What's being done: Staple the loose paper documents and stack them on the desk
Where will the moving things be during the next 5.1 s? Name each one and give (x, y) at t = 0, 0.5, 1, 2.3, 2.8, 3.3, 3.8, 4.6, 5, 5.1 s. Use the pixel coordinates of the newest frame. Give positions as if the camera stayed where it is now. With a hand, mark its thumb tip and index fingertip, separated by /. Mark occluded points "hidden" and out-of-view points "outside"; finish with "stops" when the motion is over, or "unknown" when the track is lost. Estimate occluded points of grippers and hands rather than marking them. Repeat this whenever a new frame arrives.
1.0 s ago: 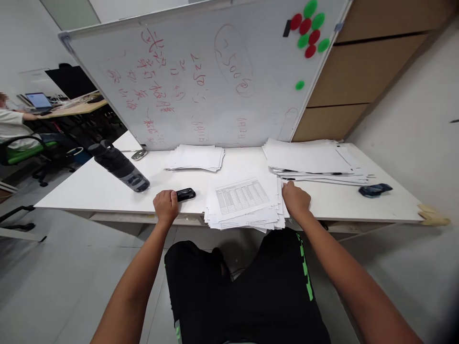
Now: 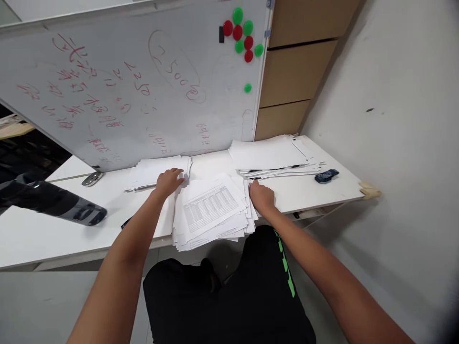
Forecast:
paper document with short text paragraphs: (158, 171) (158, 171) (158, 171) (160, 170) (165, 170) (191, 166) (207, 184) (203, 189) (197, 187) (198, 185)
left hand: (183, 178)/(184, 172) (185, 180)/(184, 174) (186, 180)/(183, 177) (179, 176)/(186, 168) (177, 171)/(174, 167) (166, 156)/(160, 154) (144, 182)/(151, 169) (193, 205)/(191, 196) (190, 201)/(190, 195) (181, 202)/(179, 195)
right hand: (251, 184)/(254, 187) (251, 184)/(254, 187) (251, 184)/(254, 188) (251, 184)/(254, 187) (252, 184)/(254, 187) (253, 181)/(252, 185) (229, 186)/(222, 176) (217, 200)/(223, 178) (206, 213)/(204, 211) (214, 209)/(212, 209)

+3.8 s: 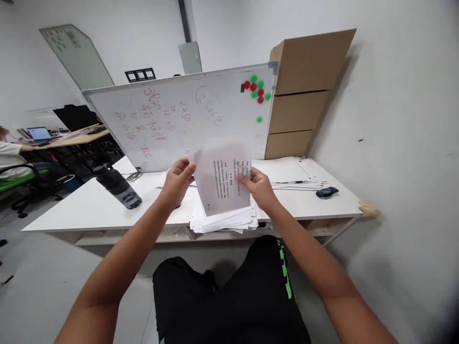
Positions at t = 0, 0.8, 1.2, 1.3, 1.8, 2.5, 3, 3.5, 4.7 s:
paper document with short text paragraphs: (224, 179) (219, 187) (215, 185) (215, 183) (220, 199) (217, 198) (200, 204) (197, 206) (196, 210)
left hand: (194, 163)/(195, 160) (212, 193)/(211, 189) (210, 191)/(210, 188) (204, 190)/(203, 187) (203, 205)/(203, 200) (171, 209)/(169, 204) (171, 210)/(169, 205) (171, 210)/(168, 205) (185, 193)/(181, 192)
right hand: (239, 174)/(235, 171) (230, 194)/(236, 179) (221, 199)/(219, 201) (227, 198)/(225, 201) (240, 203)/(239, 206) (233, 202)/(234, 204) (212, 204)/(213, 205) (210, 207)/(211, 208) (209, 207)/(207, 208)

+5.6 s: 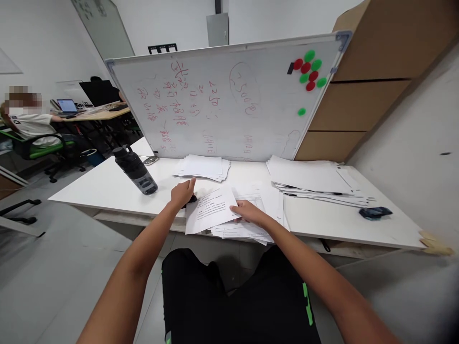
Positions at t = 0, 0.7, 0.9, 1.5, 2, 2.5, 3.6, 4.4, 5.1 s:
paper document with short text paragraphs: (212, 209) (212, 208) (209, 210) (236, 199) (244, 210) stops
paper document with bordered certificate: (203, 167) (203, 167) (203, 167) (203, 167) (203, 167) (203, 167) (212, 166) (249, 178) (240, 190)
left hand: (195, 181)/(194, 191) (191, 186)/(189, 196) (188, 185)/(188, 195) (187, 186)/(187, 195) (188, 185)/(188, 194) (201, 182)/(195, 182) (225, 162)/(219, 167) (219, 182)/(215, 180) (222, 197)/(221, 192)
right hand: (230, 207)/(227, 209) (230, 207)/(228, 211) (229, 208)/(228, 213) (257, 203)/(257, 208) (278, 196)/(294, 187) (287, 196)/(293, 188) (288, 195)/(294, 186) (278, 192)/(270, 188) (263, 197)/(260, 192)

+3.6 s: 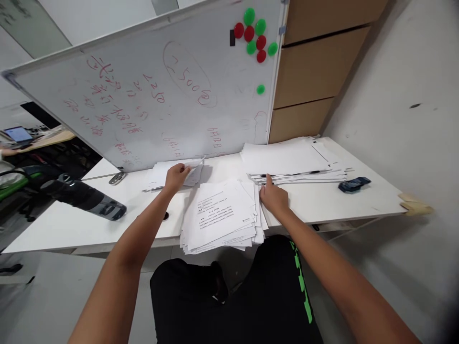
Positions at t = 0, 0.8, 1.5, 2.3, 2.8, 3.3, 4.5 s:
paper document with bordered certificate: (179, 173) (209, 182) (209, 195) (211, 204) (204, 202) (190, 212) (182, 219)
left hand: (189, 168)/(184, 174) (158, 208)/(161, 201) (182, 215)/(184, 206) (171, 218)/(175, 215) (155, 218)/(152, 210) (153, 217)/(148, 208) (155, 217)/(154, 210)
right hand: (263, 187)/(269, 175) (231, 203)/(229, 194) (225, 205)/(225, 197) (224, 216)/(227, 205) (211, 205)/(214, 196) (195, 209)/(199, 205) (188, 207)/(195, 193)

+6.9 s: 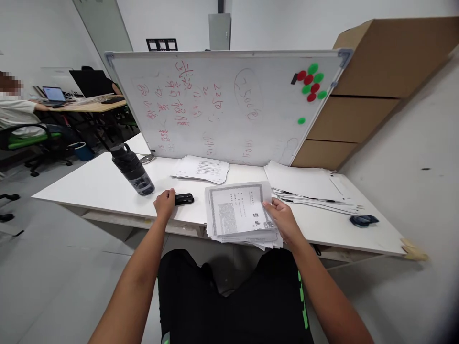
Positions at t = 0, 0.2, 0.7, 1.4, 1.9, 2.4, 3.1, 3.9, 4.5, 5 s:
paper document with bordered certificate: (239, 209) (246, 206) (249, 209) stops
paper document with dense text: (202, 169) (202, 169) (202, 169) (202, 169) (205, 167) (206, 167) (206, 166) (258, 213) (264, 256) (249, 239)
left hand: (172, 189)/(176, 195) (172, 190)/(176, 195) (171, 189)/(174, 193) (221, 177)/(216, 172) (213, 173)/(212, 168) (214, 169)/(211, 174) (212, 169)/(208, 174) (254, 219)/(262, 210) (260, 283)/(263, 261) (225, 228)/(225, 220)
right hand: (265, 201)/(261, 199) (269, 202)/(267, 202) (292, 203)/(293, 203) (293, 202)/(293, 202) (293, 203)/(294, 202) (293, 203)/(293, 203) (293, 203)/(294, 202) (298, 213)/(279, 211) (292, 257)/(279, 251) (284, 237)/(271, 227)

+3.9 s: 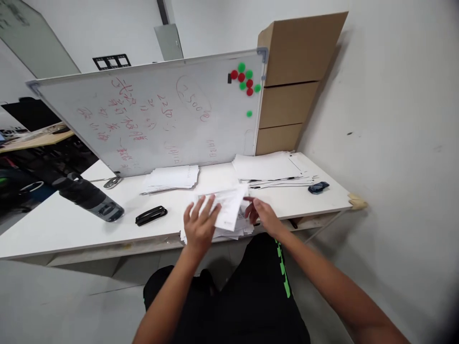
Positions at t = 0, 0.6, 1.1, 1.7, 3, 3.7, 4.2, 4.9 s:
paper document with dense text: (219, 207) (235, 245) (216, 233) (215, 195) (199, 203) (183, 209) (180, 215) (180, 213)
left hand: (216, 214)/(221, 204) (234, 271)/(232, 250) (187, 231)/(191, 223) (195, 205)/(196, 202) (156, 217)/(152, 210) (155, 218)/(152, 211) (158, 218)/(155, 210) (172, 199)/(167, 195)
right hand: (253, 197)/(242, 200) (255, 238)/(248, 236) (241, 222)/(233, 217) (235, 200)/(232, 196) (210, 203)/(210, 201) (197, 206)/(197, 206) (190, 209)/(190, 210) (196, 210)/(195, 206)

